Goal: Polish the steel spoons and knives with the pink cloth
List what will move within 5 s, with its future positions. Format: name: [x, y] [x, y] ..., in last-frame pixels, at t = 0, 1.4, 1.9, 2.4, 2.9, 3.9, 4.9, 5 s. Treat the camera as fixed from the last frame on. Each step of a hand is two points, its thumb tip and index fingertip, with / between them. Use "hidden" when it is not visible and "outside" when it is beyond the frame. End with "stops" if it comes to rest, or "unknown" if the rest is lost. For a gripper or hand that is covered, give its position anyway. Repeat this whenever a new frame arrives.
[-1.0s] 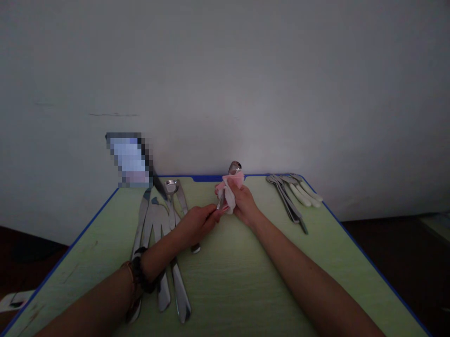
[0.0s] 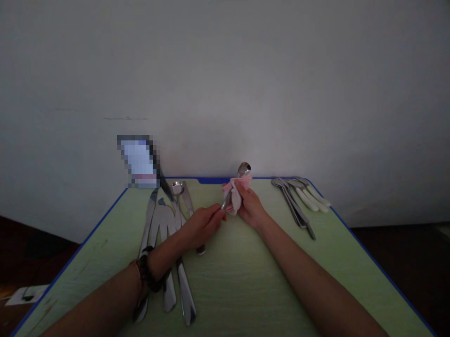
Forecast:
pink and white striped cloth: [236, 194] [234, 195] [234, 195] [233, 196] [230, 196] [234, 212] [226, 211] [224, 211]
steel spoon with oval bowl: [232, 191] [232, 195] [230, 192] [229, 193] [228, 192] [224, 201] [222, 207] [222, 208]
left hand: [224, 210]/[223, 222] [228, 215]/[220, 226] [222, 204]/[221, 217] [222, 204]/[220, 219] [222, 201]/[218, 217] [206, 186]/[209, 177] [210, 191]/[212, 198] [208, 190]/[212, 199]
right hand: [234, 180]/[228, 185] [233, 179]/[229, 187] [236, 177]/[230, 186] [234, 179]/[228, 188] [230, 182]/[227, 191] [225, 207]/[224, 212] [214, 205]/[215, 217] [212, 206]/[215, 218]

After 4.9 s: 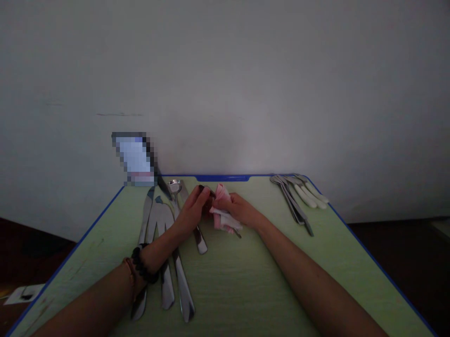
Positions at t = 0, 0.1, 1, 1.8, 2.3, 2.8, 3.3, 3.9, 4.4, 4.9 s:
steel spoon with oval bowl: [220, 205] [220, 205] [220, 211] [207, 205] [215, 209] [207, 202] [211, 197] [198, 190] [197, 189] [201, 192]
left hand: [208, 189]/[211, 196] [206, 188]/[210, 196] [219, 195]/[215, 197] unknown

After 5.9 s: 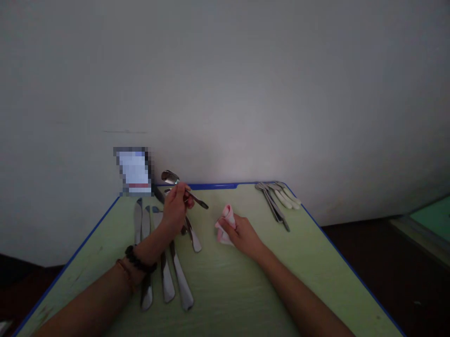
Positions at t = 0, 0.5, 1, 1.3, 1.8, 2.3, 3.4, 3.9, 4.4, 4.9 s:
pink and white striped cloth: [225, 225] [231, 242] [209, 257] [209, 257] [209, 257] [209, 257] [217, 240] [232, 211] [241, 197] [229, 196]
steel spoon with oval bowl: [186, 191] [209, 194] [219, 206] [251, 202] [258, 206] [261, 203] [261, 207] stops
steel spoon with squarish bowl: [168, 192] [168, 192] [168, 192] [168, 192] [168, 192] [168, 192] [178, 214] [200, 202] [208, 207] [211, 199]
left hand: [189, 182]/[192, 191] [207, 187]/[213, 192] [216, 198]/[220, 204] [228, 221]/[230, 223] [230, 231]/[232, 234] [231, 232]/[231, 236] [180, 216]/[172, 220] [196, 209]/[194, 215] [207, 210]/[207, 221] [209, 203]/[210, 210]
right hand: [218, 222]/[217, 222] [231, 207]/[221, 205] [225, 212]/[222, 214] [254, 208]/[250, 208] [263, 212]/[255, 199] [263, 210]/[261, 205] [227, 220]/[222, 218] [239, 208]/[238, 195] [235, 203]/[236, 195] [229, 198]/[230, 193]

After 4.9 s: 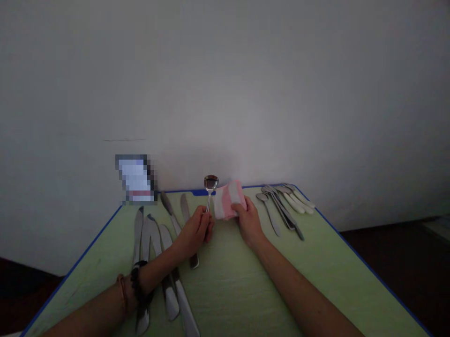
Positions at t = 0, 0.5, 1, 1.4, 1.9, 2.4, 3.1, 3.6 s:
steel spoon with squarish bowl: [208, 205] [214, 203] [221, 216] [221, 217] [221, 212] [223, 213] stops
left hand: [210, 209]/[211, 217] [213, 215]/[215, 222] [220, 228]/[220, 237] [221, 225]/[219, 236] [220, 222]/[220, 233] [221, 222]/[223, 232] stops
right hand: [233, 203]/[233, 197] [238, 196]/[236, 195] [225, 201]/[224, 203] [227, 199]/[225, 207] [244, 186]/[226, 194] [246, 187]/[231, 189] [250, 192]/[232, 191] [239, 189]/[231, 188]

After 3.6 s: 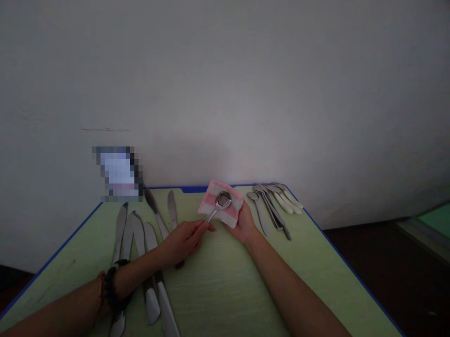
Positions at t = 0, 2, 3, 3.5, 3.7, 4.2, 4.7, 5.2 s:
left hand: [209, 223]/[213, 234] [211, 231]/[199, 245] [210, 228]/[198, 247] [209, 229]/[204, 244] [209, 231]/[202, 246] [211, 232]/[201, 248] [209, 234]/[205, 244] [213, 242]/[206, 238]
right hand: [230, 189]/[221, 188] [229, 191]/[224, 189] [227, 191]/[221, 197] unknown

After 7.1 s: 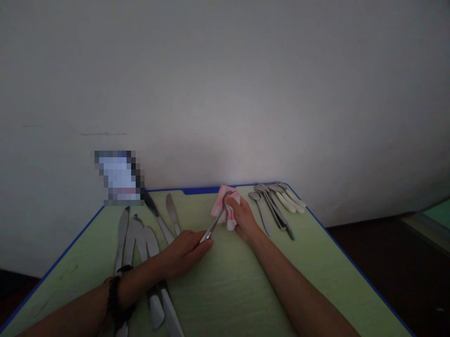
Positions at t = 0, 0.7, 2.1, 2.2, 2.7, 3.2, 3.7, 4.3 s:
left hand: [213, 240]/[201, 254] [214, 243]/[201, 255] [209, 230]/[216, 213] [211, 232]/[217, 215] [211, 235]/[222, 224] [206, 224]/[214, 212] [209, 222]/[216, 222] [213, 231]/[217, 231]
right hand: [226, 198]/[226, 198] [225, 194]/[222, 192] [227, 198]/[226, 196] [227, 197]/[226, 195] [232, 193]/[232, 194] [233, 198]/[234, 196] [235, 202]/[234, 197] [223, 199]/[224, 195]

